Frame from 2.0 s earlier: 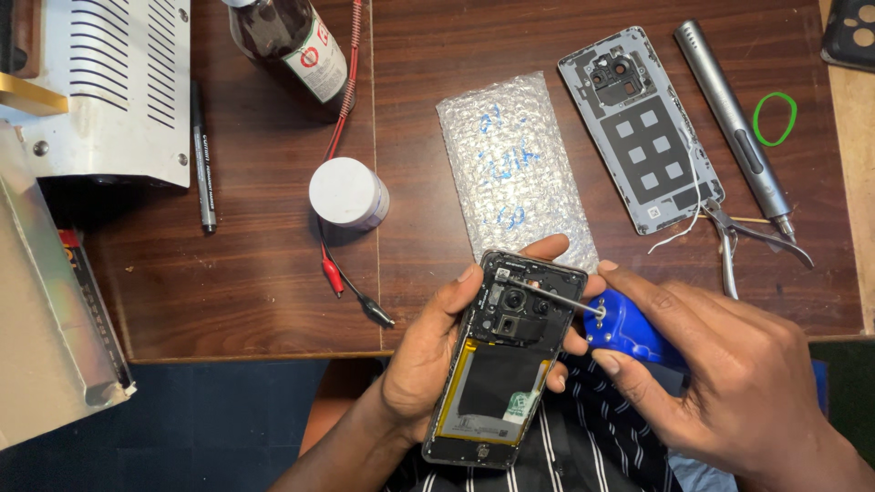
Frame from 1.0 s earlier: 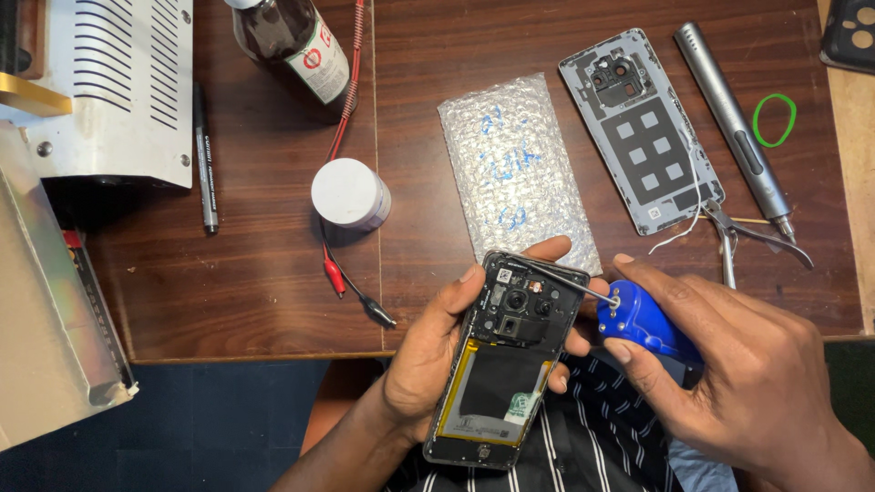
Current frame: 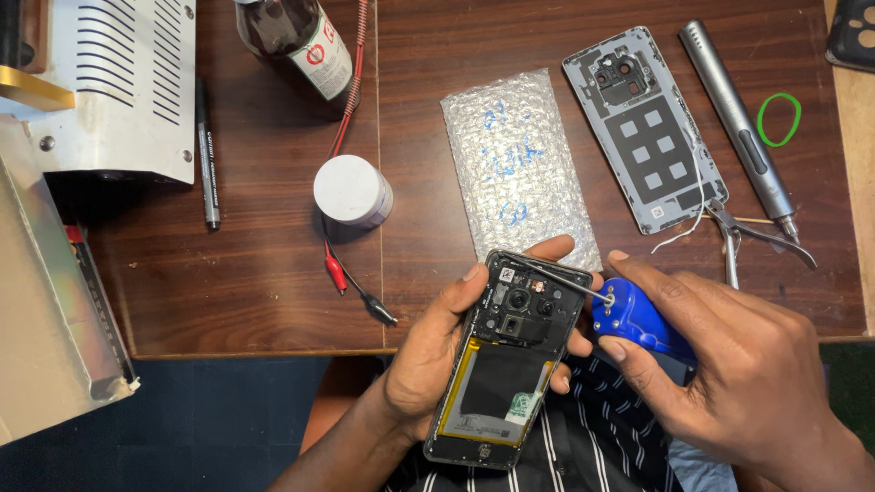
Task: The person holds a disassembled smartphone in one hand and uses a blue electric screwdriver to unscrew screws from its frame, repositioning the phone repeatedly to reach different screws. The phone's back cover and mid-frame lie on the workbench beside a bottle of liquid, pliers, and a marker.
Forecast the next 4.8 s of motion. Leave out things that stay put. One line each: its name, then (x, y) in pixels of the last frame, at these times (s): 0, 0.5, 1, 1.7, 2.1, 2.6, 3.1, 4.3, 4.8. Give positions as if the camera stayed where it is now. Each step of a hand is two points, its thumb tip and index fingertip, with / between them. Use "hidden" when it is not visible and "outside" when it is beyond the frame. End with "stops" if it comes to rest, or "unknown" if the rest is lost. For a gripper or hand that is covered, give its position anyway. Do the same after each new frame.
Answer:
left hand: (477, 260)/(566, 253) (479, 258)/(568, 253) (479, 258)/(566, 256) (478, 260)/(567, 257) (478, 260)/(569, 256) (477, 260)/(568, 257) (477, 262)/(567, 256) (478, 261)/(569, 255) (460, 250)/(567, 259)

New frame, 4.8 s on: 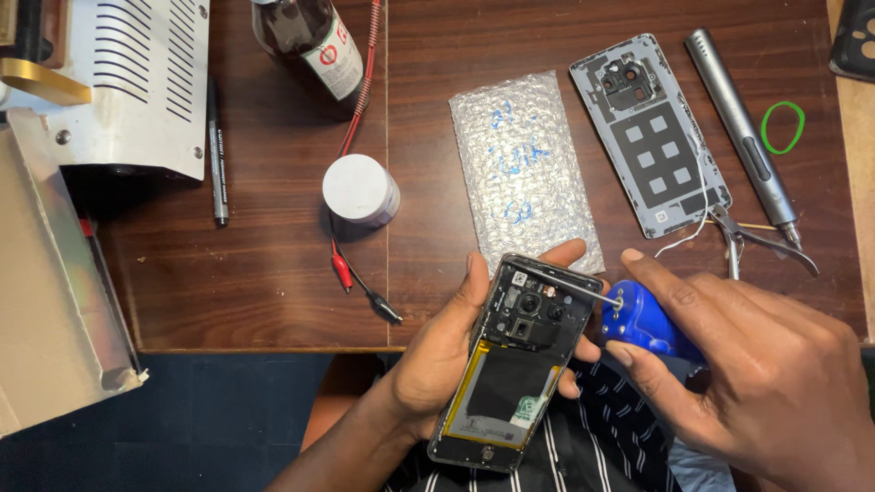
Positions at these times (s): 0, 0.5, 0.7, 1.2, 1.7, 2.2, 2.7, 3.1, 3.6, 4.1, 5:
disassembled black smartphone: (514, 362) (512, 365) (511, 365) (506, 362) (506, 363) (503, 365) (500, 369) stops
blue electric screwdriver: (648, 323) (660, 326) (666, 326) (697, 344) (702, 336) (702, 342) (697, 351) (701, 353) (697, 353) (688, 366) (682, 382)
left hand: (465, 251)/(570, 262) (472, 248)/(576, 256) (469, 249)/(573, 257) (458, 244)/(568, 246) (459, 246)/(568, 250) (460, 247)/(565, 251) (460, 246)/(567, 249) (460, 248)/(565, 251) stops
right hand: (624, 350)/(636, 256) (628, 350)/(643, 262) (637, 350)/(653, 264) (661, 367)/(688, 272) (671, 357)/(699, 265) (665, 361)/(691, 270) (662, 370)/(683, 281) (664, 371)/(684, 283) (663, 373)/(681, 287) (657, 388)/(670, 298) (654, 409)/(665, 313)

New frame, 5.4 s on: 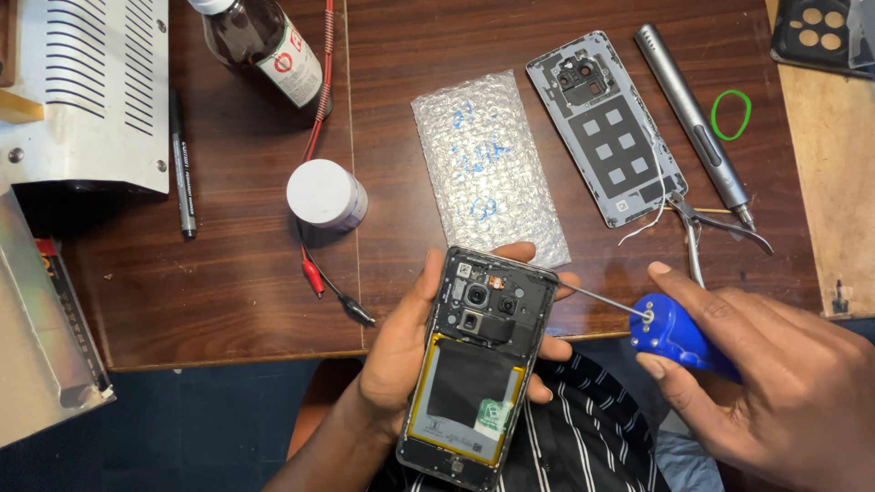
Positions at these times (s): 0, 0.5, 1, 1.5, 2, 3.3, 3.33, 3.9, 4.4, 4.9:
blue electric screwdriver: (678, 335) (678, 337) (681, 338) (677, 340) (678, 338) (659, 321) (661, 320) (663, 322) stops
left hand: (428, 248)/(533, 246) (427, 254)/(535, 250) (428, 254)/(533, 250) (431, 254)/(534, 251) (431, 253)/(535, 252) (440, 255)/(544, 256) stops
right hand: (645, 359)/(658, 269) (644, 359)/(660, 269) (647, 361)/(662, 272) (644, 363)/(659, 276) (645, 359)/(660, 273) (632, 344)/(642, 253) (631, 343)/(643, 252) (634, 349)/(648, 255) (626, 351)/(647, 259) (636, 347)/(656, 255)

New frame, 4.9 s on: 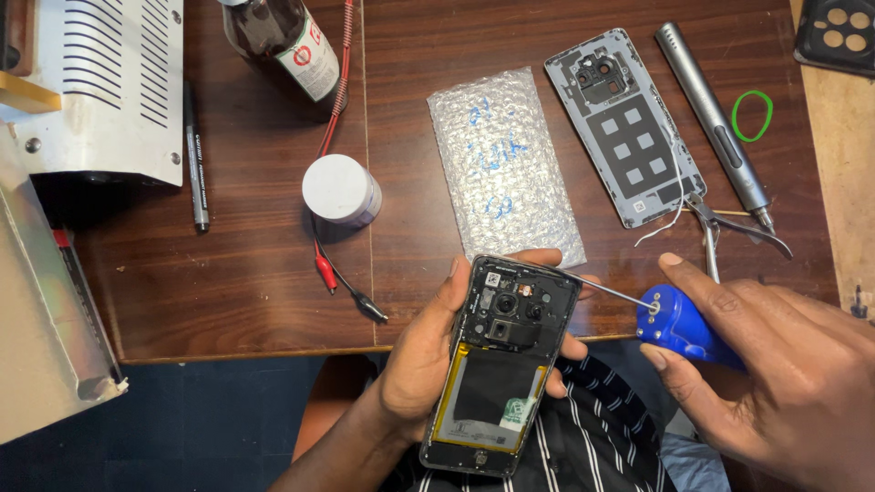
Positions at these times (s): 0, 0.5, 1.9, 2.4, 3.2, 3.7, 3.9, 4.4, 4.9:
blue electric screwdriver: (684, 327) (670, 328) (671, 326) (661, 324) (671, 322) (669, 325) (669, 321) (664, 325) (653, 323)
right hand: (649, 349)/(672, 256) (644, 353)/(658, 261) (636, 344)/(664, 260) (639, 346)/(662, 264) (639, 344)/(668, 257) (637, 345)/(664, 260) (637, 343)/(664, 258) (637, 345)/(656, 261) (622, 346)/(643, 261)

